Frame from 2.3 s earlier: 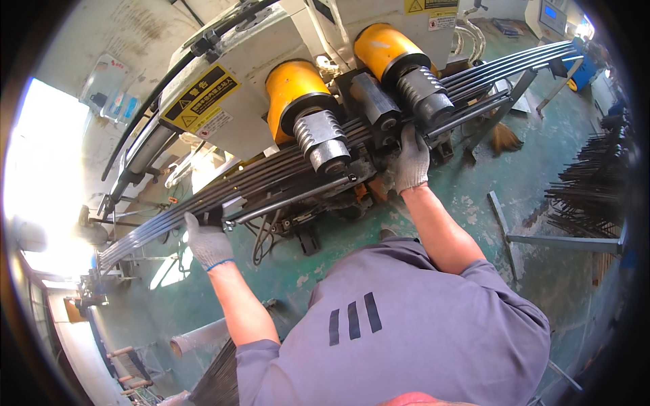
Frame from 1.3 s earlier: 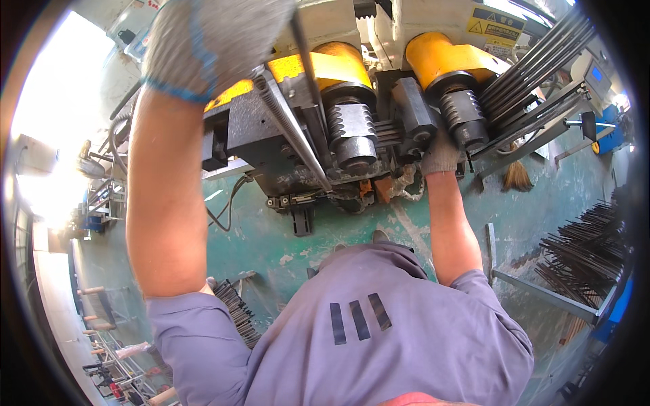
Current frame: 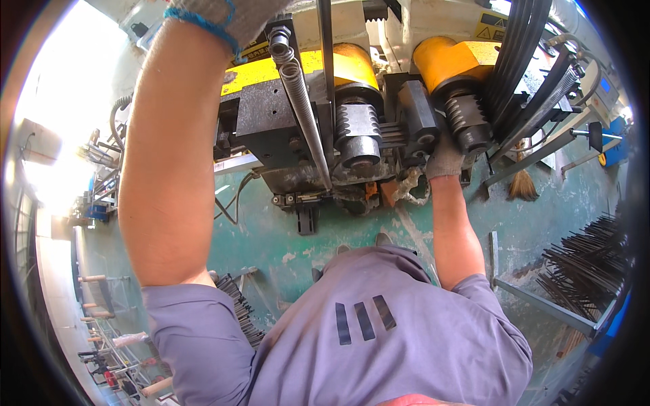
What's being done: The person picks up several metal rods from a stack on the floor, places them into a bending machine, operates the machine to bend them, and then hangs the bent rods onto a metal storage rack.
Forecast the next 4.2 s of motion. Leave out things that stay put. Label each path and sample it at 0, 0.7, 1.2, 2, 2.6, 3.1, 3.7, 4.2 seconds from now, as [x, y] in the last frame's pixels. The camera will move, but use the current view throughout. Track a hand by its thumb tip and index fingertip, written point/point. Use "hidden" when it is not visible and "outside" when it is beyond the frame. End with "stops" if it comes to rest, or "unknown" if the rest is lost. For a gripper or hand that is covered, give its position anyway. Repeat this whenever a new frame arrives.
bundle of dark metal rods: [391, 134] [396, 140] [405, 137] [395, 143] [411, 206] [287, 349] outside hidden
left hand: outside outside [406, 36]/[397, 20] outside [284, 52]/[291, 41] outside outside outside
right hand: [439, 116]/[447, 108] [434, 132]/[434, 125] [419, 120]/[426, 115] [423, 133]/[423, 122] [443, 183]/[445, 169] [271, 238]/[276, 243] outside unknown

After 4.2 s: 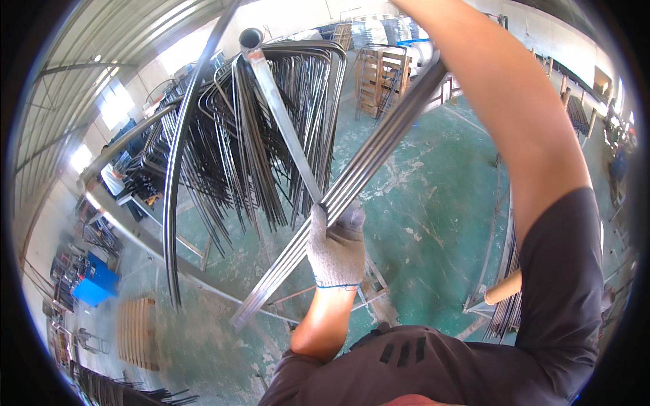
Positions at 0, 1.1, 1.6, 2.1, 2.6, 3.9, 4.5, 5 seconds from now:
bundle of dark metal rods: hidden hidden hidden [539, 266] [548, 261] outside hidden hidden
left hand: [315, 203]/[331, 193] [556, 245]/[555, 243] [552, 249]/[553, 247] [557, 248]/[558, 246] [559, 302]/[567, 298] unknown
right hand: outside [523, 320]/[535, 323] [515, 307]/[518, 312] [524, 305]/[523, 313] [533, 307]/[529, 316] outside unknown

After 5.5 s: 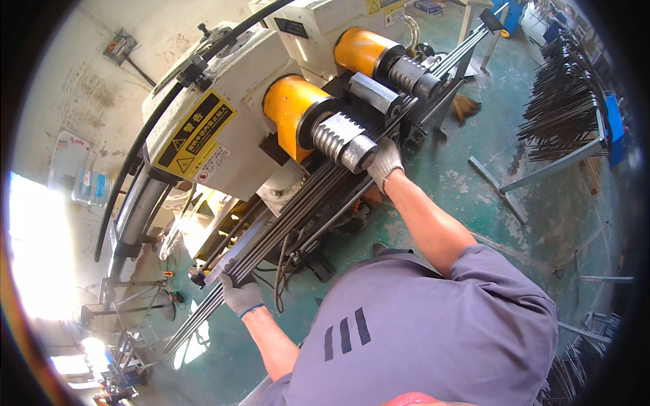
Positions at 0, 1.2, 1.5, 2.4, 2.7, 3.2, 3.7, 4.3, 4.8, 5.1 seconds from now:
bundle of dark metal rods: [330, 181] [328, 188] [319, 196] [293, 222] [298, 217] [332, 186] [332, 186] [332, 186] [332, 186] [361, 133]
left hand: [219, 277]/[226, 263] [230, 268]/[233, 258] [242, 254]/[247, 244] [178, 342]/[180, 332] [181, 337]/[183, 329] [202, 345]/[204, 329] [284, 267]/[286, 257] [288, 271]/[291, 262] [237, 288]/[245, 271] [196, 281]/[201, 256]
right hand: [372, 151]/[373, 146] [405, 171]/[401, 180] [398, 181]/[396, 188] [430, 239]/[431, 245] [421, 234]/[423, 236] [410, 220]/[413, 222] [409, 192]/[413, 195] [437, 220]/[441, 224] [403, 141]/[401, 133] [399, 118]/[391, 115]

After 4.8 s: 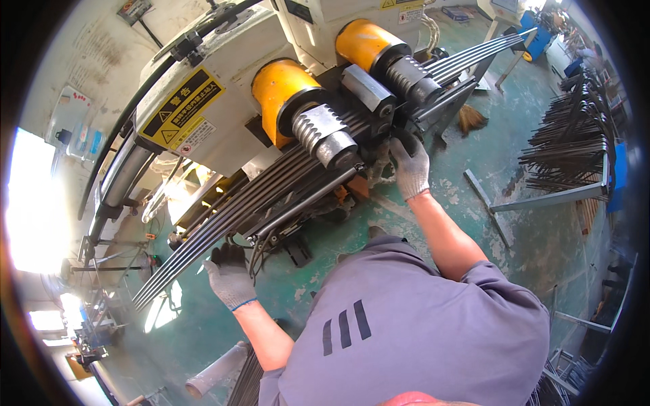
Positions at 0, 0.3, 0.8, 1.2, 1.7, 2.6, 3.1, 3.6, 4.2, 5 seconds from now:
bundle of dark metal rods: [353, 129] [352, 126] [350, 125] [349, 126] [348, 127] [342, 128] [347, 127] [348, 131] [349, 133] [406, 180]
left hand: [204, 259]/[215, 244] [163, 248]/[173, 224] [102, 141]/[116, 131] [229, 5]/[218, 8] outside outside outside outside outside [254, 347]/[208, 329]
right hand: [395, 142]/[396, 134] [395, 118]/[388, 113] [392, 94]/[387, 92] [383, 89]/[386, 81] [381, 90]/[383, 84] [380, 88]/[380, 83] [377, 94]/[377, 88] [381, 103]/[374, 95] [378, 107]/[373, 100] [420, 134]/[415, 130]

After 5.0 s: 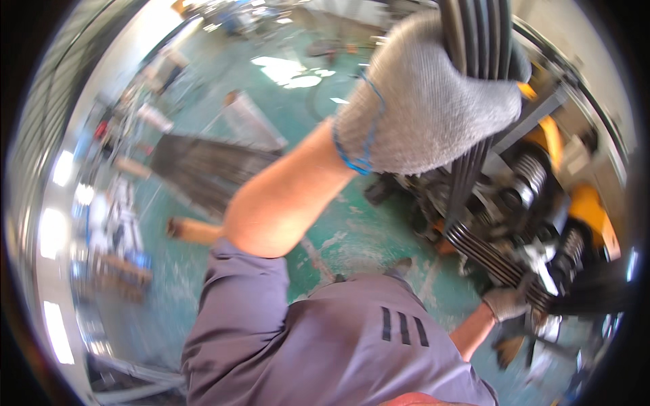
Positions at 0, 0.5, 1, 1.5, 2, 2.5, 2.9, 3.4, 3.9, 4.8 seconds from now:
bundle of dark metal rods: [496, 264] [275, 224] [90, 278] [89, 354] [108, 367] hidden hidden hidden hidden hidden
bundle of dark metal rods: hidden hidden hidden hidden hidden hidden hidden [236, 173] [236, 180] [240, 233]
left hand: [513, 104]/[515, 81] [180, 272]/[170, 269] [153, 370]/[151, 371] [149, 386]/[146, 379] [171, 371]/[172, 368] [173, 295]/[174, 292] [173, 225]/[172, 220] [174, 216]/[174, 212] [175, 218]/[175, 215] [240, 216]/[245, 219]
right hand: [529, 271]/[530, 268] [334, 132]/[339, 126] [59, 226]/[56, 214] unknown

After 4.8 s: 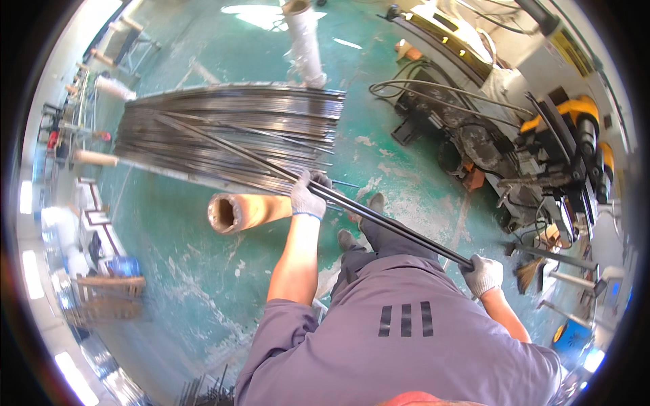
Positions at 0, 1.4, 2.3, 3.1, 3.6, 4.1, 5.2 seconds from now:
bundle of dark metal rods: [330, 196] [546, 143] [547, 131] [547, 131] [534, 129] [524, 121] [509, 123]
left hand: [306, 173]/[314, 175] [472, 27]/[478, 33] [501, 52]/[509, 58] [499, 46]/[506, 55] [517, 68]/[521, 76] [504, 55]/[508, 61] outside
right hand: [464, 265]/[473, 265] [576, 193]/[572, 192] [556, 169]/[555, 169] [563, 165]/[560, 165] [549, 178]/[543, 176] [536, 188]/[530, 189] [485, 244]/[480, 250]

